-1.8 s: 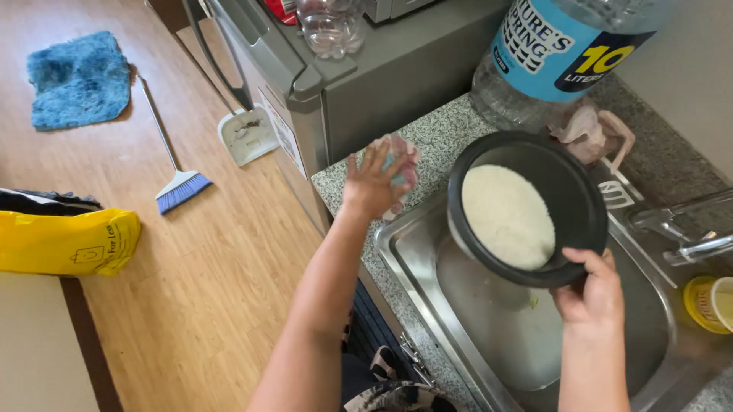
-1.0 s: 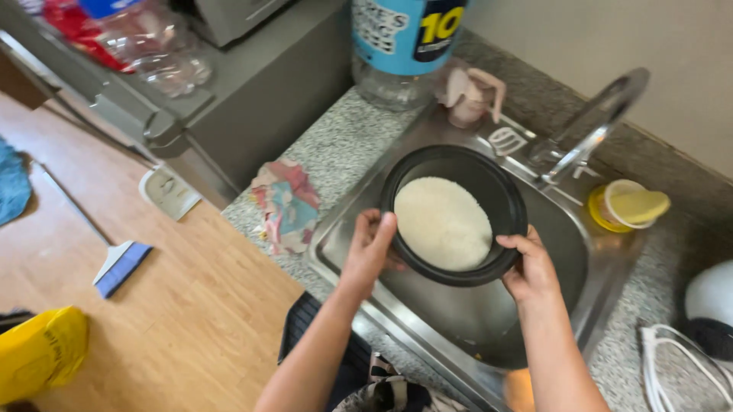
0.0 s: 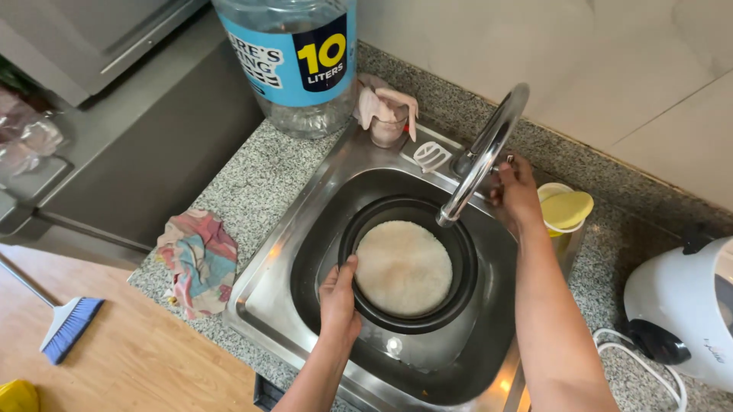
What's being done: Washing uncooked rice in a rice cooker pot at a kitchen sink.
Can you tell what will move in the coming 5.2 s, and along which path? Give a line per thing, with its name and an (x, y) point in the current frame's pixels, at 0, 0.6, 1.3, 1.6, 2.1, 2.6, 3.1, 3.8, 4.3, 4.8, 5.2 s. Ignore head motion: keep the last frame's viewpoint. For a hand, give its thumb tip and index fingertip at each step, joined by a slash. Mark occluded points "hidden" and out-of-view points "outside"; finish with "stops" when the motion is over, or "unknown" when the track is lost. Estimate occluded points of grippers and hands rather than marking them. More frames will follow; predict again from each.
black rice cooker inner pot: (408, 263) (403, 262) (412, 267) (402, 261) (406, 267) (393, 262) (391, 256) (403, 260) (399, 260) stops
uncooked white rice: (403, 268) (397, 266) (406, 265) (391, 266) (399, 275) (387, 268) (382, 258) (397, 270) (389, 265) stops
right hand: (504, 165)/(505, 156) (482, 206)/(491, 197) (392, 306)/(371, 274) (403, 269)/(390, 254) (378, 260)/(374, 236) (405, 275)/(384, 252) (374, 291)/(385, 244) (370, 251)/(370, 231) (396, 263)/(387, 248) (394, 252)/(386, 231) (380, 280)/(384, 251)

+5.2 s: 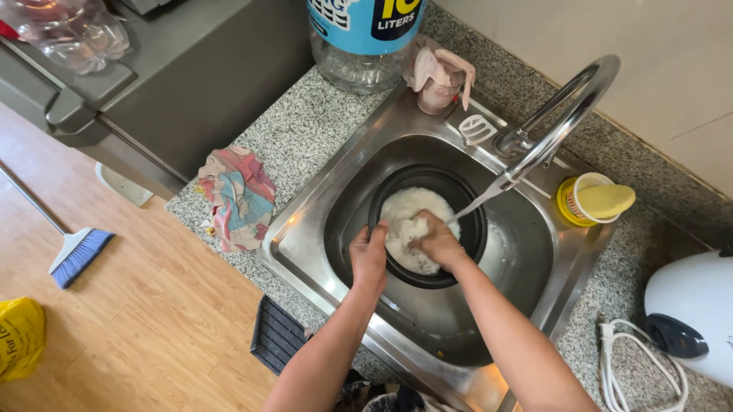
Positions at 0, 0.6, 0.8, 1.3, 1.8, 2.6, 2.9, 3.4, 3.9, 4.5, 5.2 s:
uncooked white rice: (416, 228) (418, 231) (424, 236) (417, 227) (424, 221) (424, 236) (429, 241) (421, 233) (415, 236) (417, 228) (417, 219)
right hand: (407, 245)/(414, 219) (425, 214)/(422, 193) (389, 227)/(390, 208) (440, 224)/(419, 207) (415, 267)/(397, 252) (440, 207)/(442, 201) (398, 225)/(401, 213) (441, 245)/(417, 238) (424, 230)/(405, 218) (410, 220)/(418, 205) (402, 267)/(387, 244)

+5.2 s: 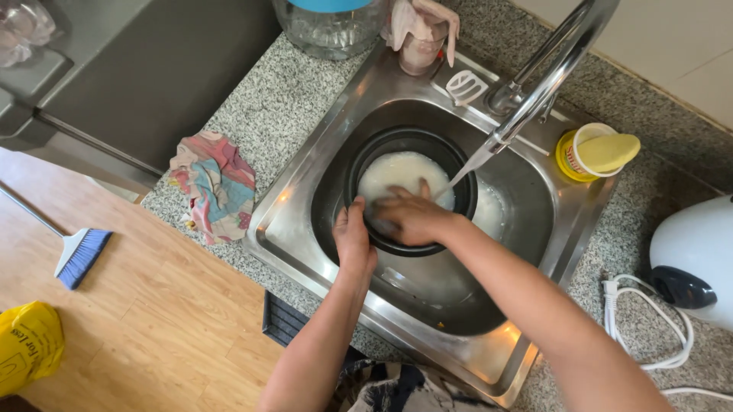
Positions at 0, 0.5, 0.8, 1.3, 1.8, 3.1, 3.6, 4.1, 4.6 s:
black rice cooker inner pot: (411, 190) (404, 178) (402, 173) (423, 195) (422, 183) (425, 193) (479, 231) (588, 405) outside
uncooked white rice: (404, 185) (397, 182) (396, 181) (414, 201) (414, 187) (426, 191) (483, 231) (593, 408) outside
left hand: (359, 198)/(364, 201) (353, 185)/(361, 190) (348, 182)/(356, 184) (371, 194)/(375, 197) (369, 186)/(375, 188) (375, 198)/(376, 194) (429, 213)/(431, 208) (565, 351)/(567, 348) (581, 376)/(581, 369)
right hand: (393, 237)/(375, 215) (402, 181)/(399, 167) (422, 141)/(416, 149) (414, 145)/(422, 165) (427, 159)/(424, 153) (549, 85)/(541, 89) (556, 259)/(536, 227) outside outside

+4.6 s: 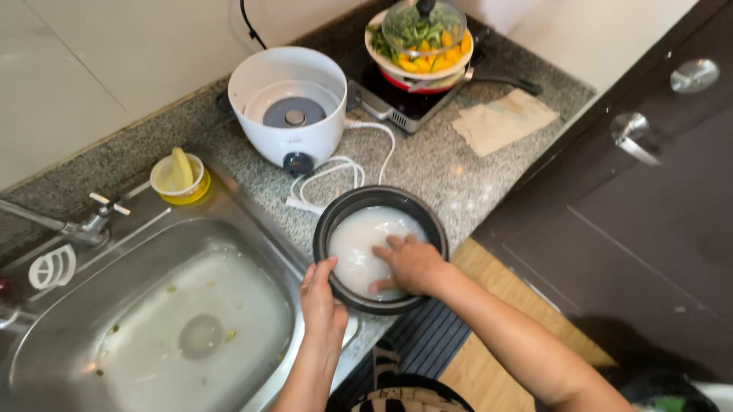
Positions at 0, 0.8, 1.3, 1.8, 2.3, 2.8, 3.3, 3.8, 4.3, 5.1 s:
uncooked white rice: (372, 251) (381, 243) (361, 233) (375, 248) (368, 239) (370, 247) (366, 238) (372, 248) (365, 238) (368, 241)
left hand: (331, 259)/(330, 255) (360, 242)/(353, 218) (382, 285)/(394, 270) (372, 249)/(374, 235) (394, 282)/(386, 275) (364, 246)/(360, 223) (390, 281)/(394, 268) (369, 244)/(359, 228) (386, 280)/(385, 271) (366, 271)/(355, 254)
right hand: (372, 284)/(371, 245) (383, 260)/(358, 221) (392, 245)/(378, 238) (405, 241)/(385, 224) (402, 245)/(377, 224) (396, 245)/(376, 211) (395, 237)/(375, 220) (395, 243)/(372, 217) (391, 244)/(376, 226) (398, 241)/(378, 233)

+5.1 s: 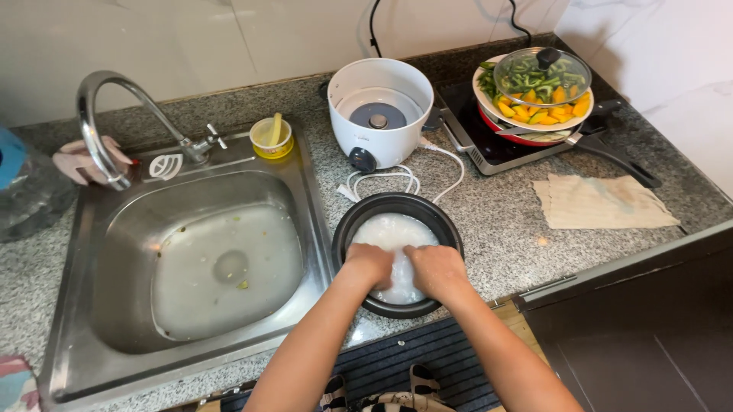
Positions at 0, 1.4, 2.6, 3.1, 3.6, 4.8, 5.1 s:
left hand: (383, 282)/(382, 263) (399, 261)/(404, 246) (383, 275)/(383, 247) (394, 247)/(396, 232) (388, 250)/(389, 218) (389, 264)/(391, 237) (380, 278)/(381, 267)
right hand: (422, 268)/(408, 252) (415, 265)/(412, 242) (414, 269)/(401, 237) (406, 250)/(398, 236) (404, 255)/(395, 226) (406, 258)/(390, 225) (417, 255)/(401, 235)

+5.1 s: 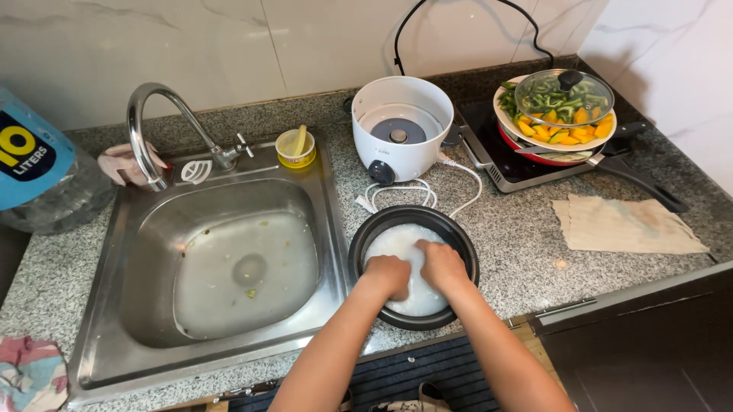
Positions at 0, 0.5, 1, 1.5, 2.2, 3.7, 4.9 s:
left hand: (394, 288)/(395, 277) (413, 298)/(414, 263) (404, 274)/(394, 256) (426, 233)/(423, 254) (400, 243)/(400, 233) (415, 300)/(413, 272) (404, 263)/(409, 243)
right hand: (431, 267)/(416, 246) (425, 253)/(410, 234) (420, 256)/(419, 242) (423, 223)/(413, 236) (426, 248)/(421, 230) (426, 260)/(413, 238) (434, 265)/(415, 242)

